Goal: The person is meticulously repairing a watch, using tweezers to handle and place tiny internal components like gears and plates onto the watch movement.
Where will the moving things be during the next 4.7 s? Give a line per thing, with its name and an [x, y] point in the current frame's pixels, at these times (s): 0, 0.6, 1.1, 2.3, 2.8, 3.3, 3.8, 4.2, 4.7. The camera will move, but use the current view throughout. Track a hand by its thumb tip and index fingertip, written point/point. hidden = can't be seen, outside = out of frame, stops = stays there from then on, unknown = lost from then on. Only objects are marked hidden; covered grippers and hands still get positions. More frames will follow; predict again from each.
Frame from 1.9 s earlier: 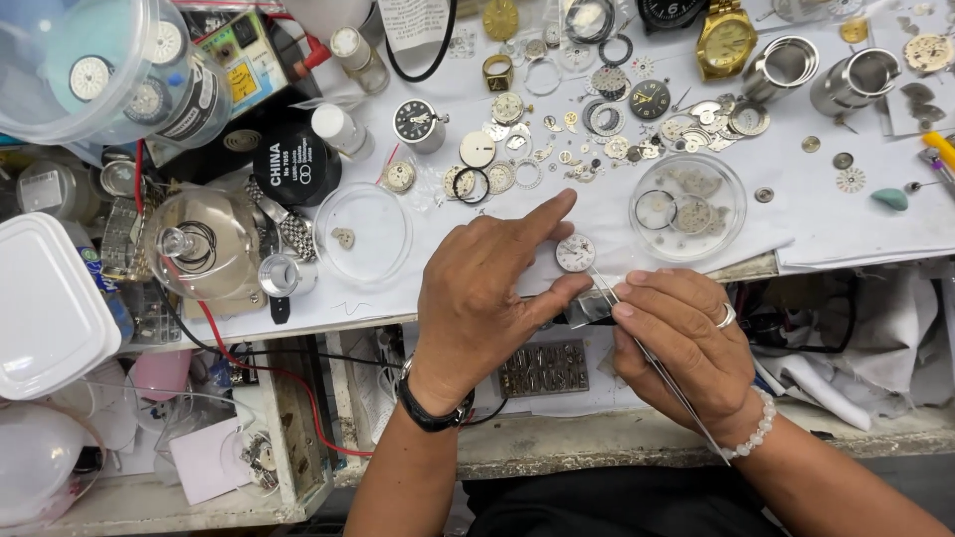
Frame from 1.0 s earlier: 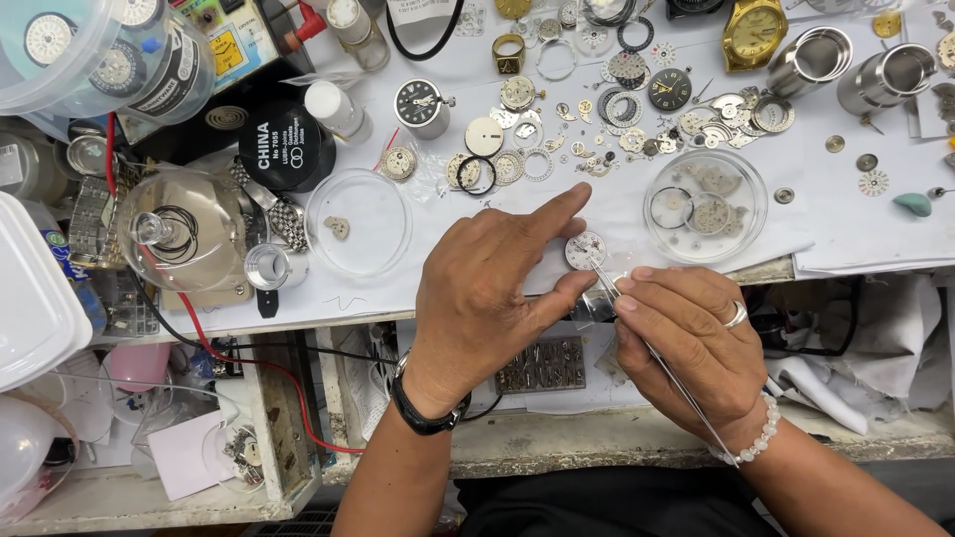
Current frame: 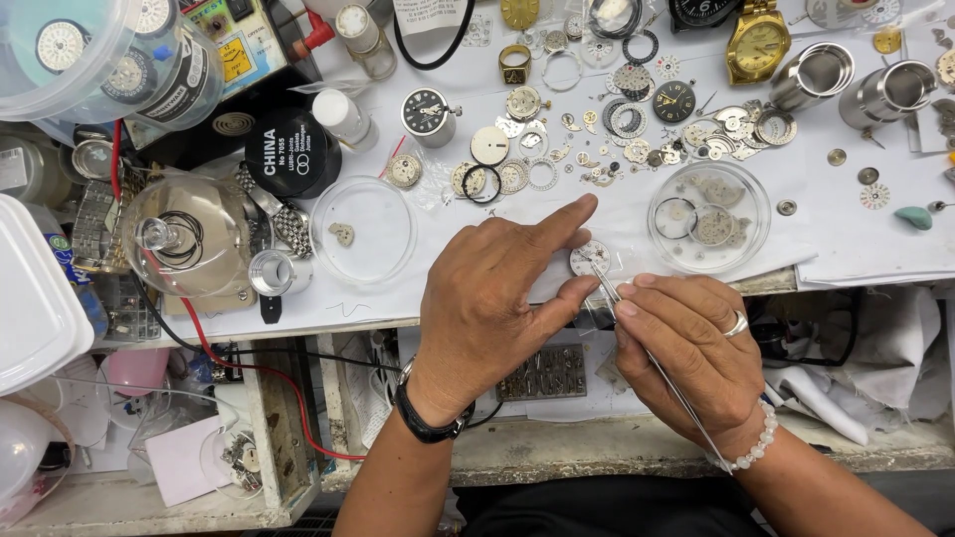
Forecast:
metal tweezers: [662, 373] [661, 372] [658, 372] [656, 368] [664, 369] [656, 367] [658, 373] [669, 379] [690, 389]
left hand: [596, 268]/[587, 206] [596, 268]/[588, 210] [594, 270]/[589, 256] [600, 269]/[598, 261] [602, 272]/[601, 259] [604, 273]/[601, 260] [608, 274]/[607, 261] [608, 281]/[606, 258] [589, 295]/[597, 251]
right hand: [620, 315]/[620, 308] [621, 311]/[618, 308] [619, 314]/[616, 308] [625, 322]/[617, 306] [627, 321]/[621, 306] [626, 332]/[617, 307] [622, 325]/[616, 306] [630, 334]/[628, 315] [647, 390]/[654, 334]

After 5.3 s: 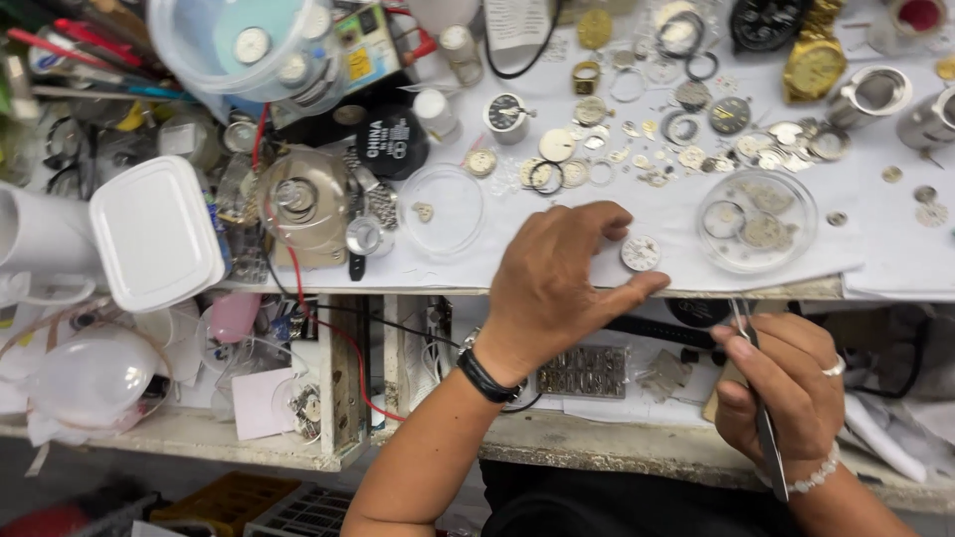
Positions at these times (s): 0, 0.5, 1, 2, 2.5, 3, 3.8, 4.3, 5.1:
metal tweezers: [761, 403] [736, 382] [708, 352] [712, 360] [711, 360] [714, 359] [720, 359] [727, 359] [738, 358]
round watch movement: [640, 254] [636, 261] [625, 262] [587, 266] [579, 254] [543, 149] [582, 190] [608, 218] [634, 252]
white calendar day disc: [640, 252] [636, 260] [625, 260] [587, 265] [579, 252] [543, 147] [582, 188] [608, 216] [634, 250]
left hand: [668, 281]/[625, 226] [638, 264]/[609, 260] [627, 265]/[599, 260] [596, 273]/[564, 280] [583, 259]/[558, 258] [539, 159]/[530, 147] [554, 120]/[589, 113] [620, 228]/[610, 136] [655, 256]/[649, 201]
right hand: [734, 387]/[736, 346] [701, 353]/[720, 335] [674, 333]/[685, 316] [680, 331]/[687, 321] [679, 329]/[684, 320] [681, 327]/[686, 317] [686, 325]/[690, 316] [695, 335]/[703, 313] [703, 300]/[705, 291]

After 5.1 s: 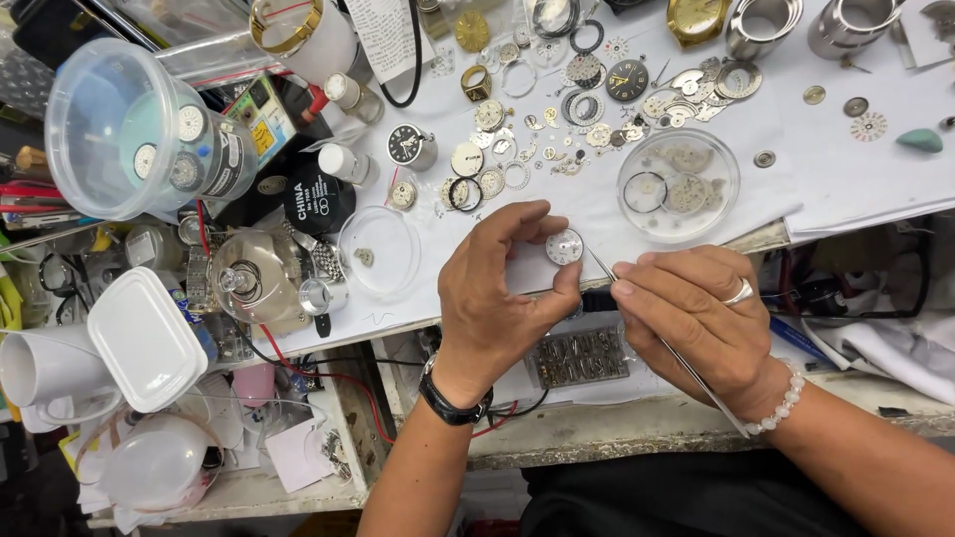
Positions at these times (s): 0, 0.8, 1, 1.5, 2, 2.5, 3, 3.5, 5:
white calendar day disc: [564, 246] [566, 247] [565, 245] [567, 246] [568, 239] [569, 240] [569, 240] [573, 238] [486, 203]
left hand: [573, 254]/[539, 208] [576, 258]/[535, 212] [582, 255]/[534, 210] [584, 258]/[536, 205] [571, 260]/[530, 189] [580, 256]/[524, 187] [578, 256]/[527, 185] [571, 260]/[531, 178] [491, 218]/[455, 171]

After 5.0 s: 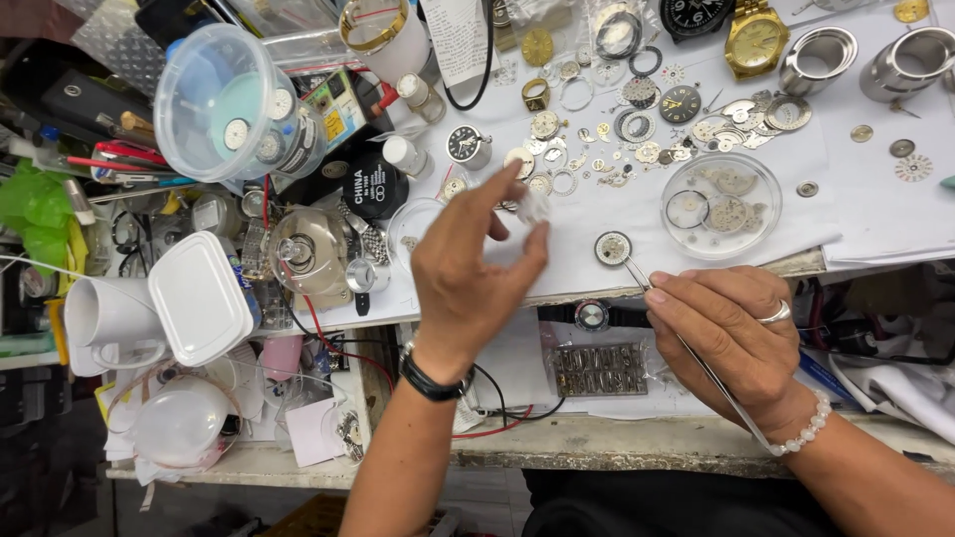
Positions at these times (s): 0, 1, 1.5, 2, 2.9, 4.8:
metal tweezers: [698, 358] [702, 358] [710, 360] [698, 360] [680, 352] hidden
white calendar day disc: [533, 206] [517, 166] stops
left hand: [539, 217]/[515, 169] [516, 173]/[513, 109] [608, 281]/[556, 264] [605, 259]/[578, 250] [599, 257]/[572, 244] [600, 267]/[575, 256]
right hand: [653, 299]/[651, 297] [657, 300]/[654, 295] [666, 327]/[669, 303] [668, 329]/[672, 306] [651, 327]/[657, 307] [789, 319]/[779, 305]

